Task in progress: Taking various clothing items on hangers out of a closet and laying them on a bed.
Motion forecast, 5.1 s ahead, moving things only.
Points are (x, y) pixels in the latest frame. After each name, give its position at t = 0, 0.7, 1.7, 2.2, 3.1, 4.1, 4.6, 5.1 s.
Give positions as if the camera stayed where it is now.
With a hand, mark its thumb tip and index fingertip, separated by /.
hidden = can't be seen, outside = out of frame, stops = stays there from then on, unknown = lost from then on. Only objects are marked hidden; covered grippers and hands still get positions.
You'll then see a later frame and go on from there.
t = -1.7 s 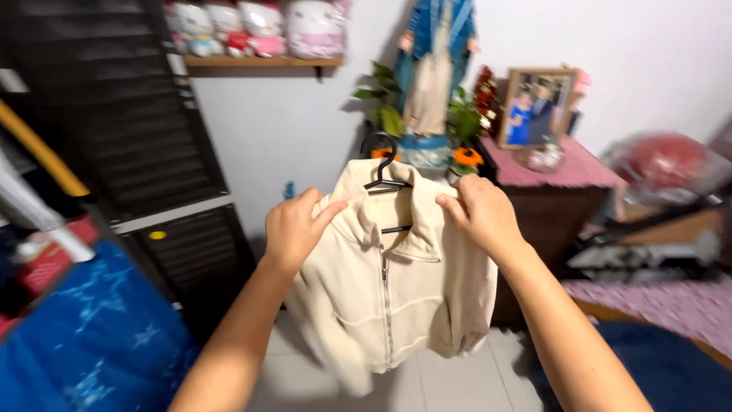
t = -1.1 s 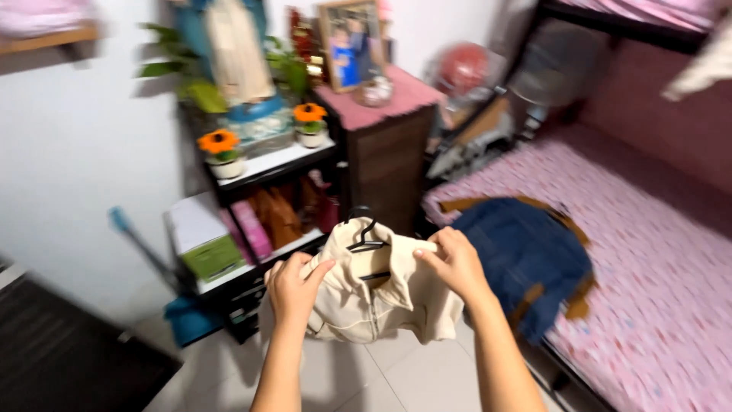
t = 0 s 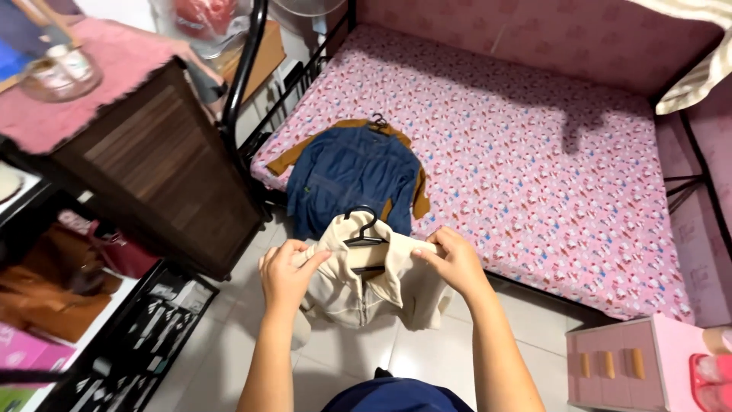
cream zip jacket on hanger: (366, 284) (370, 205) (354, 144) (354, 136) (346, 140) hidden hidden hidden
left hand: (329, 255)/(307, 253) (343, 178)/(325, 175) (345, 109)/(336, 101) (334, 111)/(310, 91) (244, 182)/(184, 196) outside outside unknown
right hand: (416, 253)/(431, 248) (412, 185)/(423, 185) (394, 127)/(400, 131) (388, 113)/(393, 109) (290, 127)/(282, 114) (133, 371)/(91, 374) outside outside

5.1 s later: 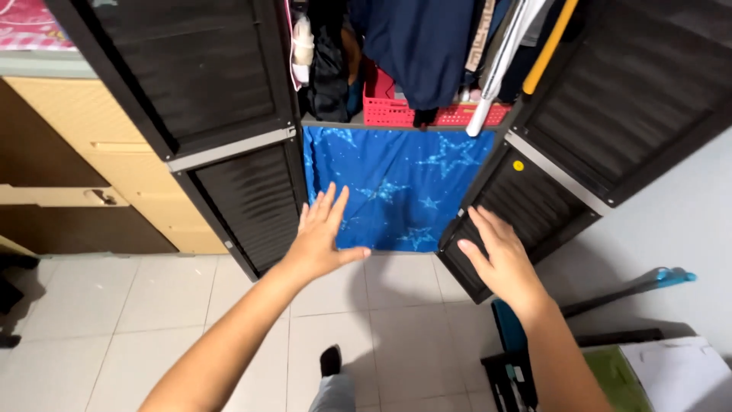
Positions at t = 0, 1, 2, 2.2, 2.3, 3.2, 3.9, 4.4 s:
navy FILA jacket on hanger: (421, 48) (421, 48) (421, 48) outside outside outside outside outside
left hand: (367, 253)/(343, 186) (391, 17)/outside outside outside outside outside outside outside
right hand: (463, 241)/(473, 208) (414, 7)/outside outside outside outside outside outside outside

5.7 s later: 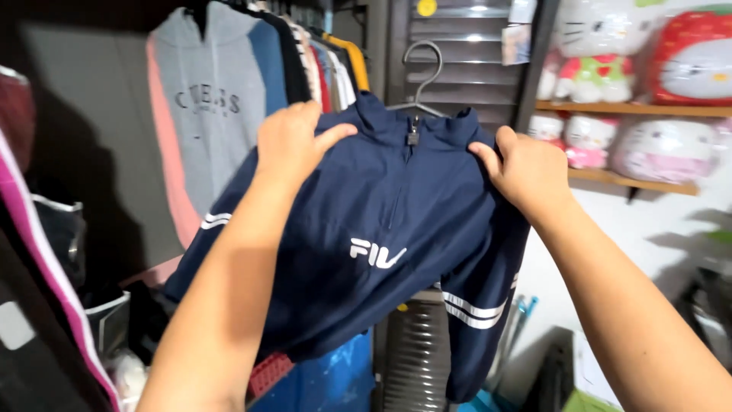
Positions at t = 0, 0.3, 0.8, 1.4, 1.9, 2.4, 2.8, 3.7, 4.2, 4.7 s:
navy FILA jacket on hanger: (377, 235) (432, 252) (560, 370) outside outside outside outside outside hidden hidden
left hand: (354, 130)/(311, 126) (405, 117)/(352, 111) (528, 210)/(466, 201) (558, 352)/(536, 354) outside outside outside outside unknown
right hand: (472, 147)/(506, 153) (548, 138)/(593, 143) (709, 240)/outside outside outside outside outside unknown

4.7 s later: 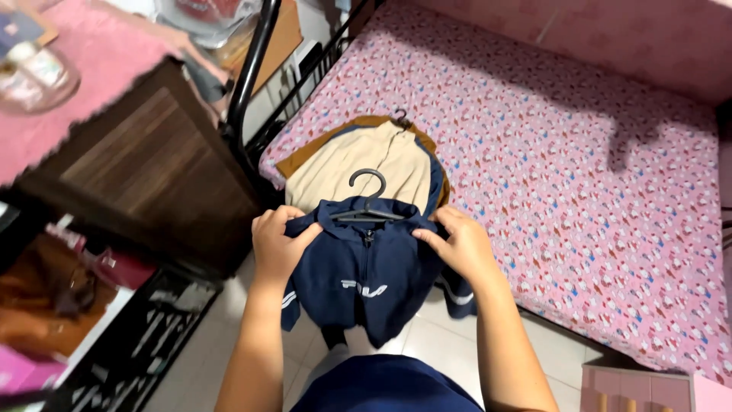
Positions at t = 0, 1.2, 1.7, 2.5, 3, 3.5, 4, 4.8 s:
navy FILA jacket on hanger: (364, 278) (372, 152) (374, 161) (358, 168) (358, 168) hidden hidden hidden
left hand: (320, 226)/(301, 220) (360, 90)/(357, 88) (360, 120)/(344, 96) (248, 151)/(196, 149) (150, 323)/(60, 382) outside outside unknown
right hand: (415, 234)/(433, 222) (416, 119)/(426, 122) (416, 129)/(425, 117) (322, 100)/(318, 87) (218, 187)/(199, 172) (80, 389)/(34, 385) outside unknown

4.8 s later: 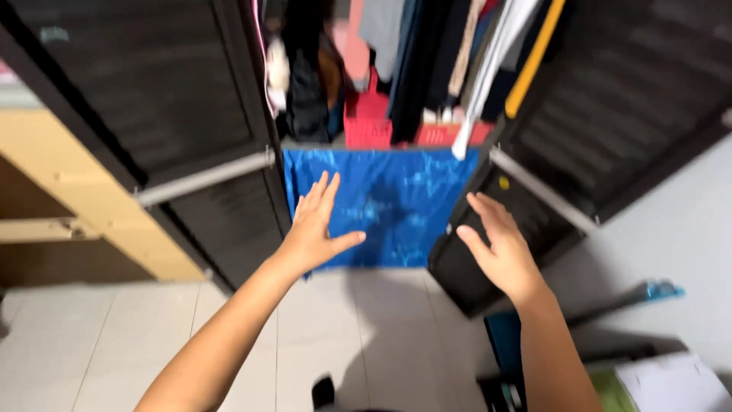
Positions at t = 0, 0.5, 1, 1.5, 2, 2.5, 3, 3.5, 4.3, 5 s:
grey GUESS hoodie on hanger: (381, 32) (381, 32) (381, 32) (381, 32) outside outside outside outside (443, 2) (440, 88)
left hand: (363, 238)/(335, 173) (358, 115)/(341, 43) outside outside outside outside outside outside outside outside
right hand: (461, 228)/(470, 196) (407, 109)/(420, 70) outside outside outside outside outside outside outside outside/(585, 13)

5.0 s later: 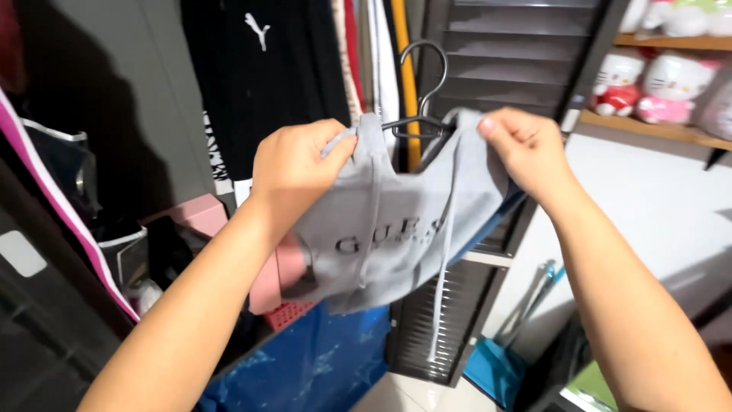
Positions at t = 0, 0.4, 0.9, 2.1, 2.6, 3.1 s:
grey GUESS hoodie on hanger: (389, 229) (434, 238) (480, 322) outside outside outside
left hand: (354, 139)/(347, 142) (390, 124)/(377, 129) (413, 217)/(408, 211) (558, 367)/(548, 355) outside outside
right hand: (485, 124)/(483, 134) (569, 119)/(573, 131) (597, 219)/(573, 230) outside outside outside

